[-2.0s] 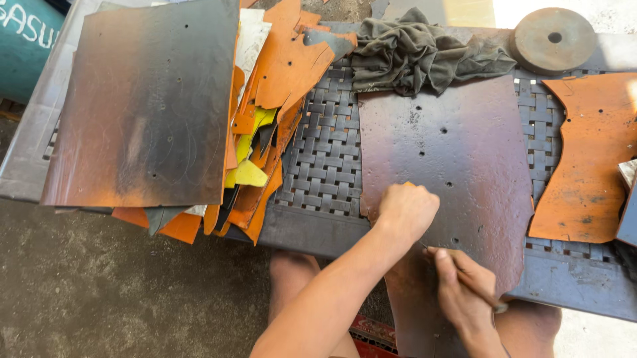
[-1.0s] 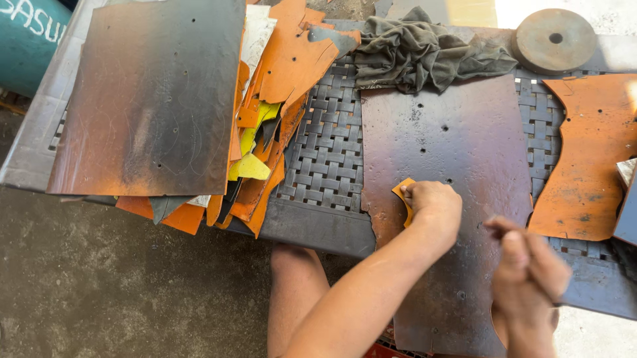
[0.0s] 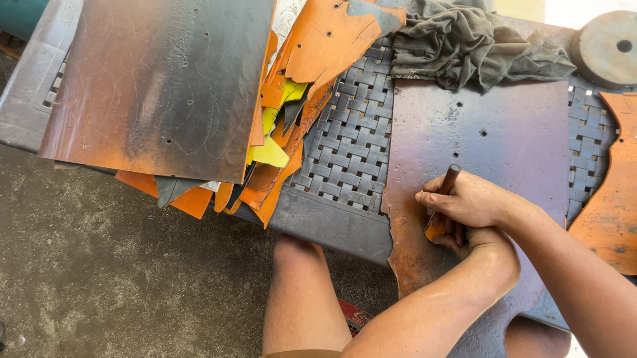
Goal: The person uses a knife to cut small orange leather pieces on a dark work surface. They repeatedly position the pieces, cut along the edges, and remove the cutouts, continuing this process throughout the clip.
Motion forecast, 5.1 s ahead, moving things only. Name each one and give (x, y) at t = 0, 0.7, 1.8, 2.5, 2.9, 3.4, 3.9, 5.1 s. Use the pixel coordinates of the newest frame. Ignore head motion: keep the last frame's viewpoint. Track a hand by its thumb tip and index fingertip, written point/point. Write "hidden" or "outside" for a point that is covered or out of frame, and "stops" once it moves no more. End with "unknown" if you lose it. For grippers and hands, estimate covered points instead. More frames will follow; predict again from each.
small curved orange template piece: (435, 226) (436, 229) (433, 277) (444, 251) (479, 225) (474, 221) stops
pointed knife tool with brown handle: (445, 188) (416, 203) (530, 284) (523, 282) (504, 269) (500, 266) stops
left hand: (463, 257)/(457, 246) (460, 254)/(453, 242) (395, 281)/(405, 256) (433, 263)/(438, 231) (477, 243)/(465, 206) (457, 234)/(464, 202) (456, 233)/(463, 202) (437, 221)/(461, 201)
right hand: (416, 196)/(425, 209) (407, 205)/(411, 200) (515, 257)/(519, 251) (499, 262)/(505, 244) (474, 259)/(488, 233) (470, 253)/(483, 230) stops

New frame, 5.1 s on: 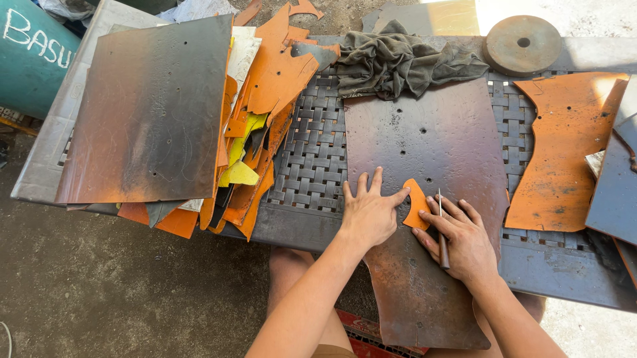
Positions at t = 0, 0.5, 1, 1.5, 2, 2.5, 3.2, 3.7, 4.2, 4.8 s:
small curved orange template piece: (415, 205) (414, 203) (422, 202) (415, 194) (419, 191) (415, 189) (410, 198) (407, 205) (414, 218) (417, 218)
pointed knife tool with brown handle: (442, 238) (441, 237) (442, 237) (464, 183) (462, 192) (450, 273) (437, 269) (515, 213) (415, 178) (394, 179)
left hand: (389, 209)/(407, 191) (393, 204)/(408, 191) (411, 212)/(412, 189) (415, 222)/(412, 215) (415, 219)/(411, 213) (418, 216)/(417, 211) (421, 213)/(422, 212) (433, 226)/(432, 223) (444, 235)/(440, 234) (444, 233)/(437, 232)
right hand: (416, 233)/(425, 211) (417, 231)/(424, 211) (420, 232)/(426, 213) (440, 171)/(432, 180) (436, 181)/(431, 186) (433, 249)/(429, 250) (419, 244)/(418, 251) (481, 185)/(469, 196) (392, 194)/(409, 205) (388, 190)/(396, 189)

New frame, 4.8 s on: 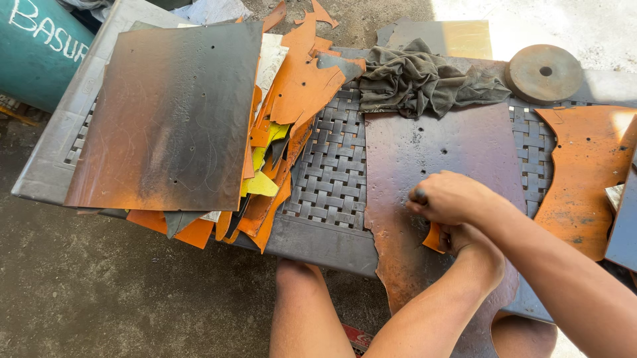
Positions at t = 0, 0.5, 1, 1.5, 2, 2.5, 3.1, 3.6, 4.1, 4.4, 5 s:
small curved orange template piece: (435, 237) (435, 232) (434, 231) (426, 234) (401, 271) (410, 271) (470, 244) (468, 228) stops
pointed knife tool with brown handle: (419, 197) (441, 171) (449, 167) (525, 218) (525, 261) (535, 294) (481, 272) (482, 259) stops
left hand: (463, 254)/(455, 252) (463, 248)/(454, 246) (457, 249)/(448, 243) (445, 278)/(432, 272) (402, 298)/(386, 267) (390, 278)/(394, 273) (457, 263)/(453, 230) (458, 251)/(453, 211) (458, 251)/(452, 217) (458, 251)/(454, 220) (438, 240)/(452, 217)
right hand: (412, 208)/(420, 206) (418, 171)/(431, 190) (430, 166)/(439, 183) (498, 195)/(493, 197) (513, 235)/(515, 233) (533, 281)/(542, 272) (465, 276)/(477, 242) (468, 257)/(470, 229) (466, 257)/(466, 230) stops

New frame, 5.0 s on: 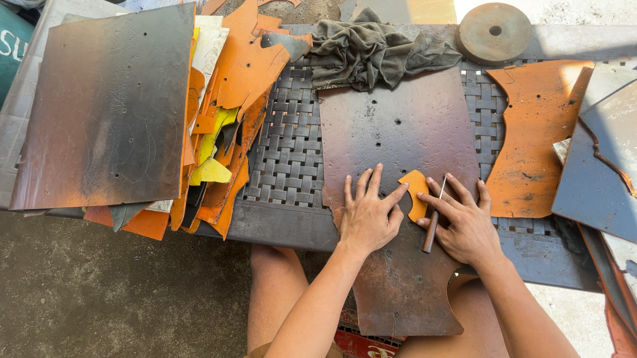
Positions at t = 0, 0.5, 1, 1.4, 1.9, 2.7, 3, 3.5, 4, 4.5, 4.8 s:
small curved orange template piece: (417, 194) (417, 193) (416, 194) (416, 194) (416, 193) (418, 182) (418, 178) (417, 179) (416, 179) (403, 173) (403, 177)
pointed knife tool with brown handle: (433, 222) (433, 221) (432, 221) (433, 221) (433, 221) (497, 193) (466, 151) (458, 159) (459, 253) (424, 268) (421, 267)
left hand: (394, 209)/(406, 185) (394, 209)/(406, 185) (394, 210)/(405, 186) (395, 210)/(407, 190) (394, 209)/(407, 187) (411, 203)/(409, 207) (408, 211)/(410, 208) (411, 207)/(411, 207) (416, 205)/(415, 207) (427, 201)/(430, 197) (433, 204)/(436, 200)
right hand: (417, 223)/(420, 195) (417, 223)/(420, 195) (418, 224)/(420, 194) (417, 223)/(420, 194) (417, 223)/(419, 195) (474, 169)/(452, 184) (441, 140)/(431, 160) (431, 150)/(426, 166) (437, 226)/(431, 232) (411, 243)/(413, 235) (406, 243)/(412, 228)

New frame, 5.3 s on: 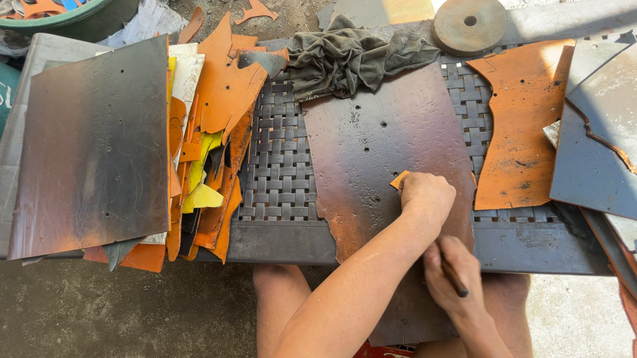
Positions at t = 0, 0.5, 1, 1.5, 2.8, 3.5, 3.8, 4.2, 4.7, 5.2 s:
small curved orange template piece: (399, 180) (412, 202) (411, 212) (412, 214) (408, 189) (381, 257) (382, 239) (425, 199) (425, 195) (425, 194)
pointed knife tool with brown handle: (451, 273) (435, 165) (406, 173) (397, 174) (489, 177) (454, 268) (453, 264) (451, 232) stops
left hand: (425, 210)/(427, 204) (436, 218)/(431, 212) (441, 227)/(436, 220) (445, 230)/(440, 224) (425, 241)/(418, 227) (353, 254)/(370, 222) (382, 254)/(367, 221) (423, 213)/(422, 182) (416, 203)/(419, 183) (416, 202)/(419, 184)
right hand: (433, 241)/(432, 237) (402, 170)/(413, 183) (382, 188)/(400, 198) (384, 192)/(399, 194) (457, 167)/(463, 163) (440, 247)/(441, 243) (431, 247)/(431, 232) (420, 234)/(428, 208) (425, 223)/(430, 202) (424, 223)/(431, 201)

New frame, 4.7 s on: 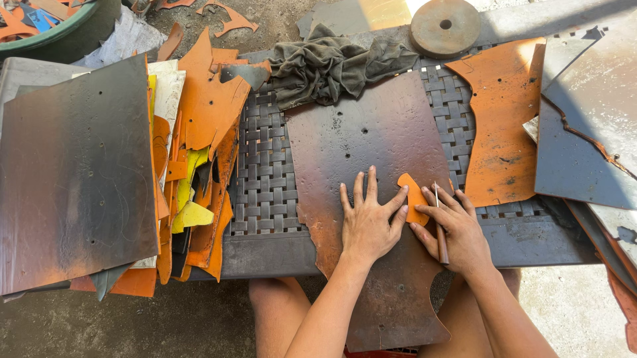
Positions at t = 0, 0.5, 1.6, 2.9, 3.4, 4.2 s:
pointed knife tool with brown handle: (440, 232) (440, 231) (440, 230) (439, 231) (438, 231) (461, 170)
left hand: (405, 208)/(407, 188) (405, 207)/(407, 188) (393, 209)/(407, 187) (389, 210)/(406, 188) (408, 218)/(406, 190) (413, 212)/(412, 196)
right hand: (415, 228)/(420, 206) (415, 228)/(420, 205) (413, 227)/(419, 206) (411, 227)/(418, 206) (414, 229)/(418, 206) (437, 157)/(428, 171)

